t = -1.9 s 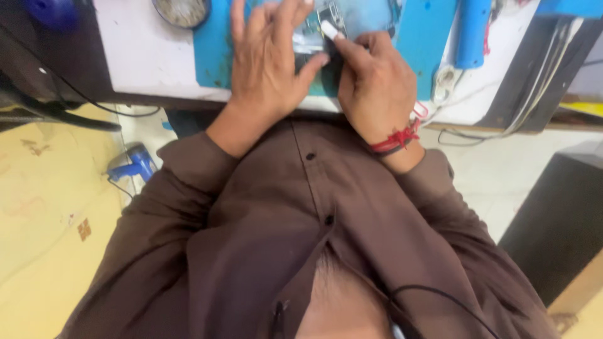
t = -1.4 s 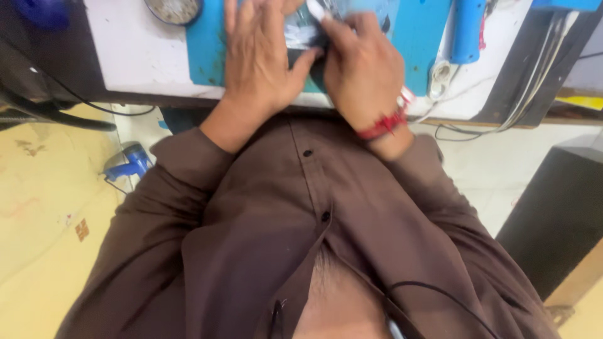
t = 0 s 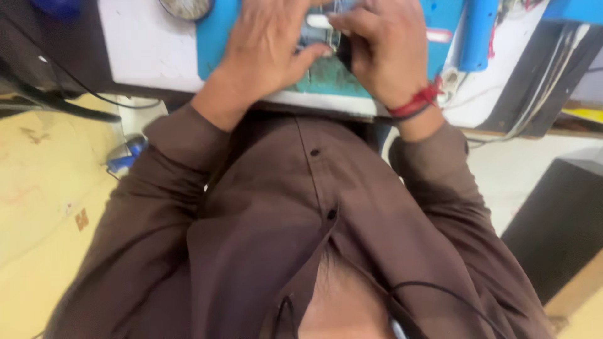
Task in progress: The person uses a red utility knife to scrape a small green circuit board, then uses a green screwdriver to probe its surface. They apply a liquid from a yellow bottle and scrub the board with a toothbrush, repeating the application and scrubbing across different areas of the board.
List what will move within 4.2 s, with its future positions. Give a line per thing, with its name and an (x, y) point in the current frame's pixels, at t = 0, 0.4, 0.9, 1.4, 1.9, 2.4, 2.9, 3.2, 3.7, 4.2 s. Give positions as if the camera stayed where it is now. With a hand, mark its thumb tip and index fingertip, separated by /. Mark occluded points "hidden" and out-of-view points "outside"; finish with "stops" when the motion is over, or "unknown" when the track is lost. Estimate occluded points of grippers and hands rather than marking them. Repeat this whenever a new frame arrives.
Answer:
white and red toothbrush: (379, 29) (396, 32) (378, 44) (395, 52) (403, 38) (391, 9) (409, 19) (412, 23) (402, 22) (408, 10)
small green circuit board: (326, 30) (331, 19) (330, 23) (336, 23) (335, 23) (332, 26) (335, 27) stops
right hand: (370, 36)/(349, 31) (378, 33)/(358, 32) (371, 53)/(351, 49) (370, 50)/(350, 44) (377, 38)/(356, 31) (385, 27)/(359, 16) (391, 27)/(371, 22) (384, 27)/(361, 20) (385, 21)/(366, 18) (384, 14)/(367, 8)

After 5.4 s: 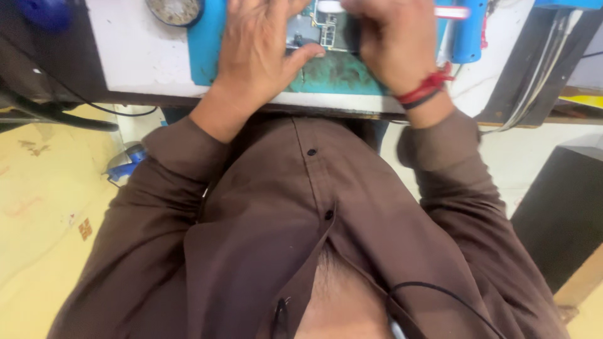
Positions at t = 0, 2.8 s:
white and red toothbrush: (394, 9) (416, 55)
small green circuit board: (324, 24) (308, 11)
left hand: (318, 54)/(298, 0) (241, 44)/(187, 2)
right hand: (377, 18)/(356, 11) (431, 47)/(421, 26)

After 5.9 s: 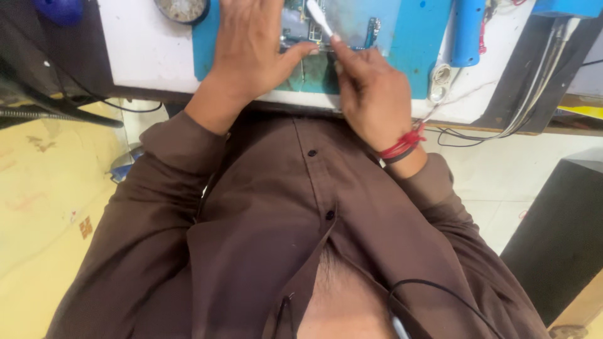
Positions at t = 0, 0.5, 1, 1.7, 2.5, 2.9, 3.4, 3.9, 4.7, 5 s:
white and red toothbrush: (351, 62) (346, 59) (346, 48) (360, 68) (350, 51) (361, 86) (352, 59) (355, 75) (351, 82) (399, 71)
small green circuit board: (312, 24) (320, 27) (321, 23) (323, 18) (324, 20) (324, 16) (327, 22) (325, 17) (323, 22) (324, 24)
left hand: (311, 50)/outside (312, 51)/(285, 5) (318, 50)/(296, 10) (315, 42)/outside (313, 52)/(299, 9) (313, 42)/outside (317, 51)/(302, 7) (313, 47)/(299, 1) (310, 48)/(299, 0) (309, 53)/outside
right hand: (345, 69)/(337, 40) (347, 78)/(333, 37) (349, 66)/(337, 29) (356, 74)/(342, 35) (351, 83)/(340, 44) (354, 86)/(338, 50) (354, 90)/(341, 55) (354, 83)/(340, 46) (350, 88)/(336, 55) (397, 83)/(396, 57)

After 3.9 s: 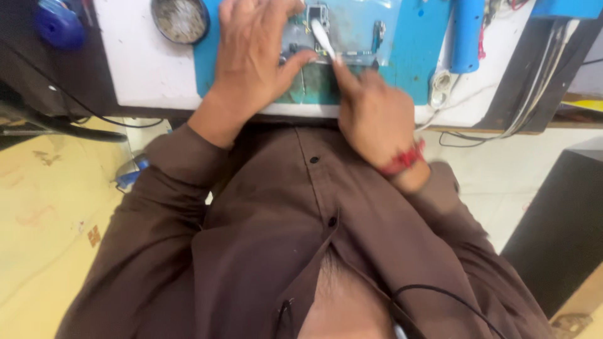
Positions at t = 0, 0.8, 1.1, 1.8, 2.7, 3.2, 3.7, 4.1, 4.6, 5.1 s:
white and red toothbrush: (351, 82) (347, 89) (394, 77) (383, 63) (384, 63) (379, 47) (377, 50) (382, 51) (376, 51) (375, 51)
small green circuit board: (318, 29) (316, 33) (318, 35) (312, 42) (312, 48) (314, 43) (313, 49) (316, 43) stops
left hand: (308, 56)/(293, 12) (306, 57)/(293, 12) (304, 62)/(292, 8) (308, 74)/(301, 22) (309, 73)/(303, 29) (311, 76)/(303, 30) (314, 78)/(301, 6) (311, 72)/(300, 2) stops
right hand: (350, 90)/(335, 55) (346, 95)/(331, 63) (393, 89)/(391, 64) (358, 49)/(348, 31) (356, 53)/(339, 43) (357, 47)/(338, 35) (356, 43)/(340, 34) (349, 46)/(338, 39) (348, 49)/(332, 41) (345, 46)/(331, 40)

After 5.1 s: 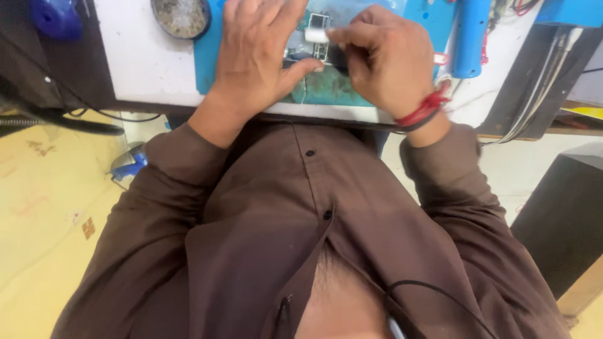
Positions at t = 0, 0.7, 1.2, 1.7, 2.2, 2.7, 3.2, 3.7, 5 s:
white and red toothbrush: (376, 47) (382, 51) (380, 54) (370, 55) (370, 47) (376, 64) (364, 49) (376, 44) (354, 48)
left hand: (315, 66)/outside (312, 69)/(306, 13) (311, 71)/(307, 18) (314, 70)/(308, 20) (313, 68)/(305, 22) (313, 67)/(306, 20) (310, 67)/(307, 22) (311, 69)/(303, 21) (304, 65)/(301, 20)
right hand: (345, 40)/(332, 35) (354, 50)/(335, 36) (340, 49)/(326, 42) (345, 51)/(332, 44) (357, 49)/(341, 42) (341, 50)/(330, 43) (348, 47)/(330, 36) (351, 37)/(330, 26) (321, 57)/(303, 49)

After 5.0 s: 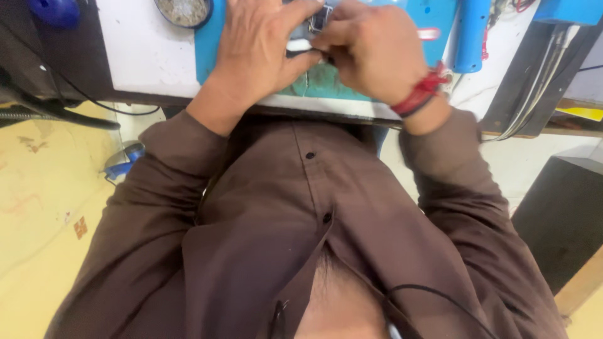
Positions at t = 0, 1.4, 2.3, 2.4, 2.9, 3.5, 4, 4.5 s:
white and red toothbrush: (363, 40) (368, 47) (415, 81) (395, 77) (440, 74) (414, 75) (390, 66) (392, 70)
left hand: (310, 56)/(310, 9) (312, 60)/(316, 8) (321, 61)/(315, 7) (323, 61)/(317, 8) (315, 56)/(308, 5) (338, 46)/(334, 40) (345, 56)/(353, 30) (344, 55)/(355, 32)
right hand: (329, 49)/(310, 40) (323, 48)/(311, 38) (381, 69)/(365, 58) (373, 69)/(359, 60) (427, 65)/(425, 54) (404, 66)/(403, 46) (377, 54)/(368, 23) (380, 58)/(365, 20)

